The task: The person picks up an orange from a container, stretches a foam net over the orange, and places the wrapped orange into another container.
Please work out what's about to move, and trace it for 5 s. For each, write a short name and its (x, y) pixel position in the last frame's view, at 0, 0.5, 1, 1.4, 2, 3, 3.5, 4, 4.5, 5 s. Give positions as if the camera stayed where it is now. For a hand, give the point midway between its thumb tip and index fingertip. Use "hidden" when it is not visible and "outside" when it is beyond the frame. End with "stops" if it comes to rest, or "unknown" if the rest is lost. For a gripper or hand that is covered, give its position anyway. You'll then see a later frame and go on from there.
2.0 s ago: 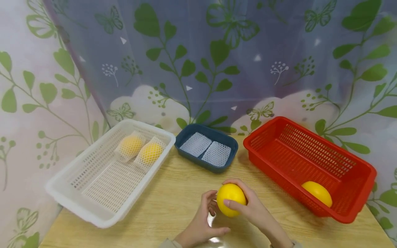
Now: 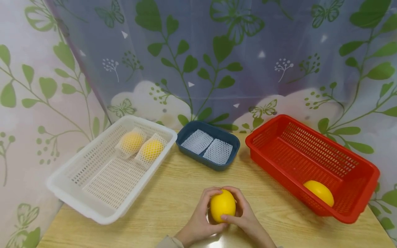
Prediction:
white foam net: (218, 152) (218, 152) (218, 152) (218, 152) (218, 152) (218, 152) (215, 152) (213, 151) (214, 137) (222, 133)
right hand: (222, 196) (223, 201) (227, 207) (228, 199) (228, 177) (220, 155) (219, 155) (219, 150) (220, 140) (224, 136)

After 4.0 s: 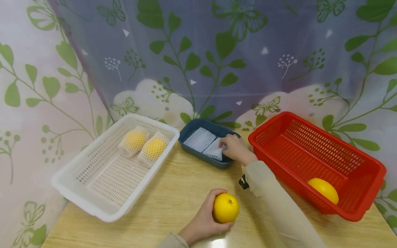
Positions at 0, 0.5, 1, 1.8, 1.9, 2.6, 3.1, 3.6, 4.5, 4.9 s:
white foam net: (216, 149) (217, 135) (225, 131) (221, 164) (220, 170) (217, 187) (216, 188) (223, 198) (227, 205) (228, 204)
left hand: (229, 203) (229, 203) (229, 202) (219, 188) (218, 186) (213, 176) (211, 178) (215, 185) (210, 186) (211, 189)
right hand: (222, 148) (223, 138) (227, 133) (226, 169) (225, 175) (220, 191) (226, 182) (222, 186) (237, 183) (236, 185)

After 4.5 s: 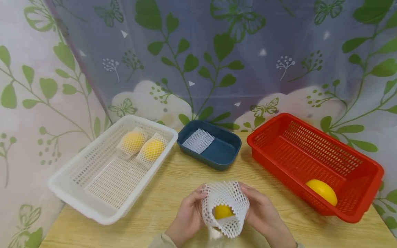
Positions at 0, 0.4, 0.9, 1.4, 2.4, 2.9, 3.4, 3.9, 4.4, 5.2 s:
left hand: (208, 187) (210, 191) (209, 196) (209, 196) (218, 196) (226, 203) (222, 202) (222, 202) stops
right hand: (235, 184) (234, 186) (232, 192) (233, 193) (233, 193) (232, 193) (226, 191) (227, 191) (226, 191) (224, 194)

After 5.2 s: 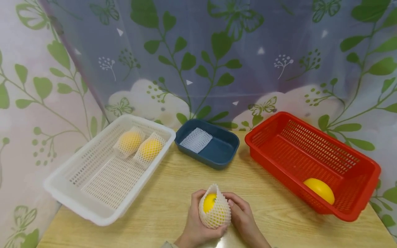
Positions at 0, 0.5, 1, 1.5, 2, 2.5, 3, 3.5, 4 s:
orange: (214, 209) (214, 209) (216, 208) (220, 203) (218, 204) (220, 199) (217, 200) (212, 198) (202, 196)
white foam net: (215, 209) (216, 209) (218, 208) (220, 203) (218, 204) (221, 199) (218, 200) (213, 198) (202, 196)
left hand: (217, 204) (216, 202) (215, 201) (214, 197) (210, 195) (210, 193) (210, 191) (211, 187) (204, 186)
right hand: (222, 194) (223, 195) (227, 192) (232, 190) (227, 191) (230, 189) (227, 190) (222, 193) (218, 187)

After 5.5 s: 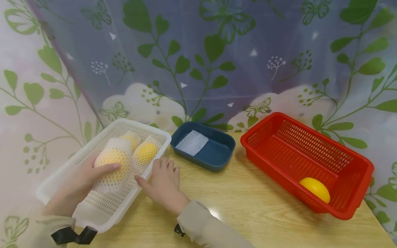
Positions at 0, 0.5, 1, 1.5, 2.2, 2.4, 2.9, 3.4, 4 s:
orange: (112, 165) (97, 158) (94, 171) (96, 177) (97, 176) (98, 177) (97, 175) stops
white foam net: (113, 165) (99, 158) (94, 173) (97, 179) (98, 178) (99, 178) (97, 177) (93, 181) (93, 181)
left hand: (125, 158) (109, 156) (105, 168) (109, 174) (109, 170) (110, 169) (108, 165) (126, 167) (178, 169)
right hand: (149, 170) (148, 171) (145, 178) (144, 178) (145, 179) (146, 180) (147, 181) (165, 169) (197, 150)

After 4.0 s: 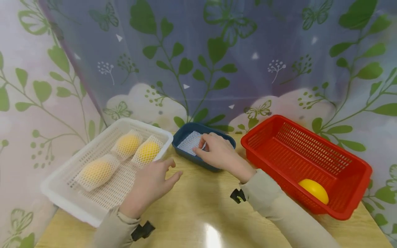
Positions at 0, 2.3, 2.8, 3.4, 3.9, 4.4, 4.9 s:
orange: (314, 192) (314, 192) (315, 189) (311, 183) (309, 172) (297, 158) (268, 164)
left hand: (179, 168) (254, 157) (258, 159) (258, 158) (260, 163) (253, 177) (241, 195)

